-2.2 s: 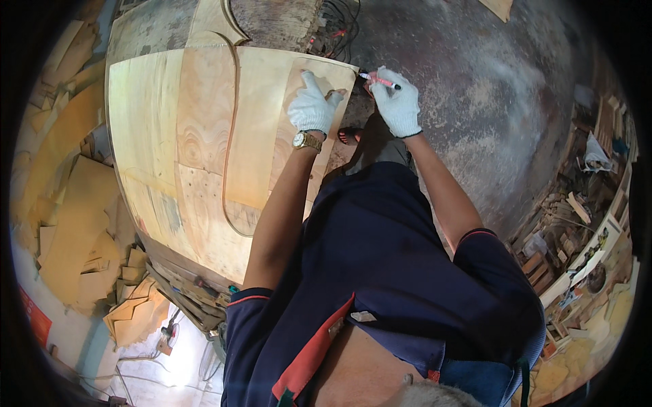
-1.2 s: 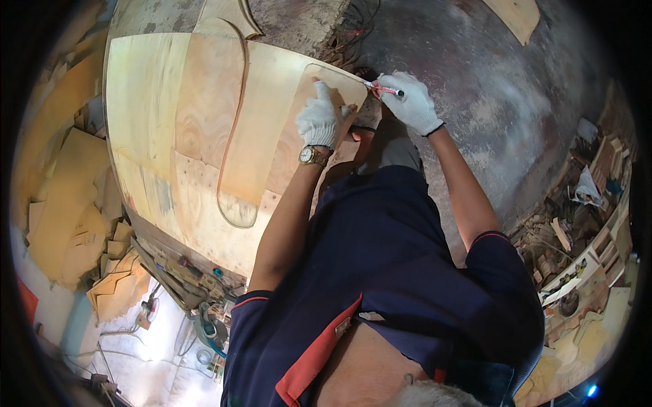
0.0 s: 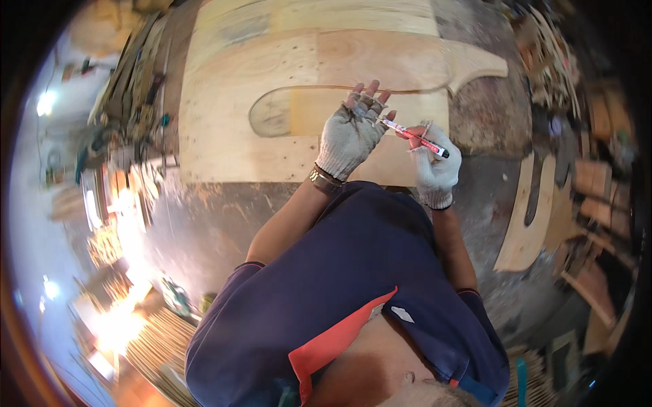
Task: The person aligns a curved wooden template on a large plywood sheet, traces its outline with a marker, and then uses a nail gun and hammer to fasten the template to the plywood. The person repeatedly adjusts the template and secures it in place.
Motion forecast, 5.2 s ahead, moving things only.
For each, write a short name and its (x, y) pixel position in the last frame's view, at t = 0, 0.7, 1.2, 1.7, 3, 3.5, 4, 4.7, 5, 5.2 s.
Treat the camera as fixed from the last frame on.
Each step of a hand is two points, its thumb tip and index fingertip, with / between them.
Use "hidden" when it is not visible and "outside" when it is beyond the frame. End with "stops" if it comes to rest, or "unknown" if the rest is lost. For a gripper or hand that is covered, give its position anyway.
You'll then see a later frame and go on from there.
red and white marker: (416, 138) (402, 112) (405, 114) (483, 74) hidden hidden hidden hidden hidden hidden
large U-shaped plywood template: (255, 66) (255, 66) (255, 66) (255, 66) (261, 81) (272, 71) (269, 61) (241, 160) (223, 244) (221, 283)
left hand: (346, 98)/(362, 84) (346, 126)/(371, 126) (367, 132)/(373, 138) (372, 149)/(361, 122) (262, 174)/(267, 173) (264, 163)/(269, 162) (242, 167)/(252, 162) (263, 263)/(265, 253) (273, 320)/(272, 309) (280, 345)/(278, 335)
right hand: (409, 141)/(410, 131) (399, 109)/(391, 111) (411, 108)/(401, 105) (474, 67)/(474, 59) (450, 141)/(469, 143) (453, 148)/(475, 154) (474, 131)/(482, 145) (463, 153)/(466, 156) (388, 152)/(401, 149) (316, 174)/(334, 167)

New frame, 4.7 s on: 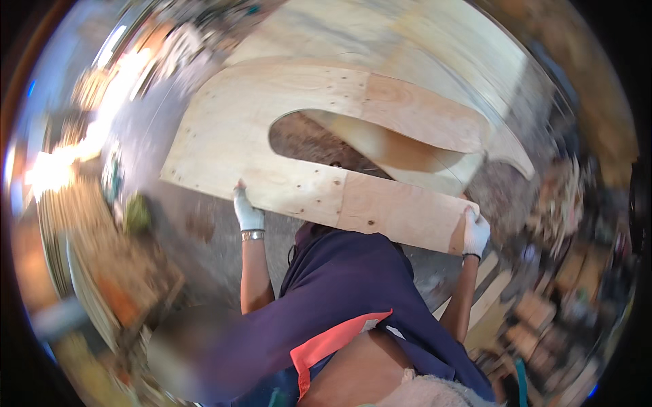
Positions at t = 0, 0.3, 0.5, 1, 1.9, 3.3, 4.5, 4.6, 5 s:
large U-shaped plywood template: (285, 86) (207, 144) (174, 179) (188, 229) (225, 180) stops
large plywood sheet: (407, 51) (407, 51) (407, 51) (407, 51) (380, 72) (376, 78) (384, 64) (389, 64) (393, 71)
left hand: (234, 184)/(241, 178) (201, 246)/(207, 235) (189, 278)/(192, 267) (228, 273)/(240, 278) (226, 87)/(220, 80) (230, 80)/(227, 72) (222, 74)/(222, 69) stops
right hand: (468, 207)/(466, 212) (417, 165)/(425, 171) (353, 138)/(369, 145) (253, 159)/(262, 141) (446, 216)/(449, 224) (447, 228)/(454, 235) (433, 234)/(445, 228) (433, 234)/(445, 228) (433, 228)/(444, 224)

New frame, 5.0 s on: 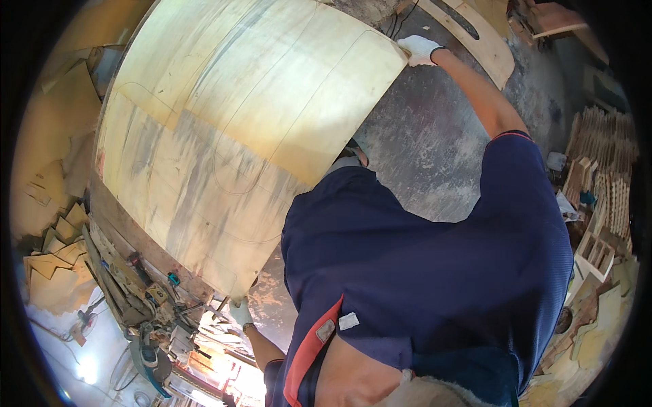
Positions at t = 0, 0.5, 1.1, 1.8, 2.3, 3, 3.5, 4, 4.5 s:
large plywood sheet: (224, 117) (226, 119) (220, 137) (207, 145) (221, 140) (207, 134) (203, 144) (221, 151) (221, 151)
left hand: (243, 297)/(239, 298) (234, 298)/(238, 300) (245, 294)/(229, 292) (248, 291)/(236, 289) (243, 286)/(235, 283) (237, 282)/(236, 282) (236, 283)/(236, 284) (242, 285)/(243, 275) (251, 228)/(248, 229)
right hand: (408, 63)/(402, 50) (401, 49)/(400, 45) (414, 58)/(407, 48) (418, 51)/(413, 42) (419, 47)/(411, 40) (395, 29)/(402, 25) (390, 25)/(401, 22) (393, 59)/(403, 53) (431, 96)/(442, 90)

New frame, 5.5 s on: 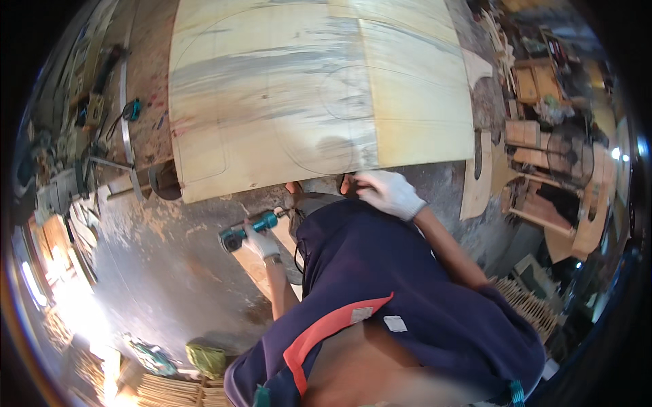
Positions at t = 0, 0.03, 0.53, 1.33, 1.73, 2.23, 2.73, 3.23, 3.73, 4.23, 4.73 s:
small curved triangular wooden piece: (476, 67) (476, 67) (476, 67) (476, 67) (476, 67) (476, 67) (476, 67) (476, 67) (476, 67) (464, 64) (424, 60)
teal pneumatic nail gun: (247, 230) (250, 233) (346, 185) (461, 159) (455, 157) (378, 133) (290, 128) (343, 90) (381, 107) stops
left hand: (242, 217)/(243, 213) (246, 223)/(248, 219) (356, 198)/(352, 183) (265, 138)/(242, 133) (270, 138)/(247, 133) (224, 169)/(225, 174) (230, 162)/(234, 162) (226, 168)/(231, 167) (237, 172)/(213, 193) (291, 202)/(275, 203) (321, 159)/(304, 152)
right hand: (369, 195)/(369, 185) (357, 197)/(355, 185) (368, 199)/(354, 154) (456, 161)/(454, 161) (450, 159)/(450, 158) (375, 142)/(370, 134) (291, 134)/(292, 127) (347, 110)/(349, 85) (423, 90)/(433, 78) (450, 71)/(450, 81) (426, 91)/(420, 97)

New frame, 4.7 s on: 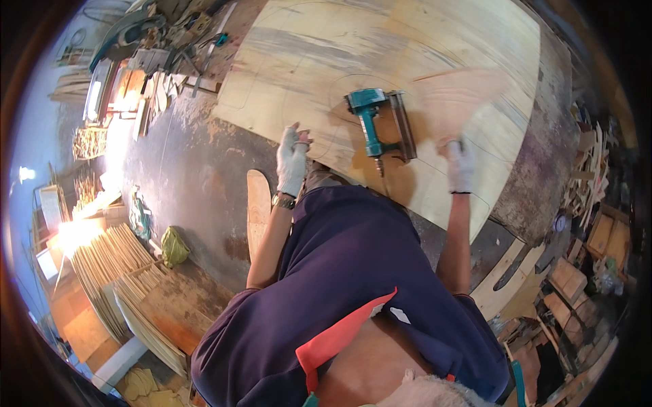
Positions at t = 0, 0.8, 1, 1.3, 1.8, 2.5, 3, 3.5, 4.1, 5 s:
small curved triangular wooden piece: (453, 99) (289, 119) (295, 116) (295, 115) (295, 116) (297, 117) (297, 120) (298, 126) (297, 131) (294, 130)
left hand: (300, 135)/(298, 125) (279, 154)/(279, 138) (283, 144)/(284, 130) (284, 142)/(284, 133) (283, 142)/(283, 137) (282, 144)/(285, 137) (282, 145)/(281, 142) (283, 157)/(284, 148) (294, 144)/(292, 152) (297, 143)/(293, 152)
right hand: (451, 137)/(444, 142) (331, 160)/(340, 142) (336, 154)/(344, 140) (336, 152)/(344, 139) (337, 154)/(343, 140) (338, 157)/(345, 143) (339, 161)/(346, 148) (338, 168)/(342, 157) (336, 174)/(341, 162) (317, 168)/(325, 149)

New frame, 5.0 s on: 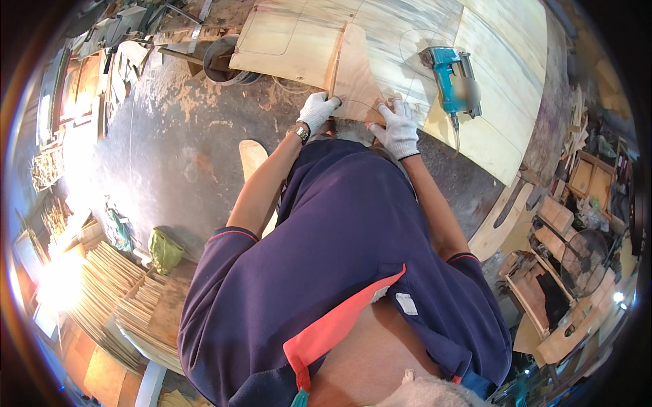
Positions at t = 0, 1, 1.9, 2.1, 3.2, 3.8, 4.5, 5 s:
small curved triangular wooden piece: (354, 81) (359, 80) (355, 79) (353, 82) (403, 70) (405, 46) stops
teal pneumatic nail gun: (450, 79) (447, 85) (396, 104) (399, 109) (498, 135) (368, 109) (246, 89) (286, 42)
left hand: (343, 98)/(333, 109) (348, 104)/(344, 113) (346, 114)/(344, 122) (346, 115)/(343, 125) (382, 80)/(375, 86) (331, 107)/(378, 92) (235, 94)/(246, 90) (291, 37)/(298, 38)
right hand: (374, 124)/(384, 103) (435, 84)/(444, 86) (387, 109)/(399, 112) (392, 116)/(403, 113) (491, 138)/(500, 127) (390, 124)/(371, 80) (206, 8)/outside (207, 8)/outside

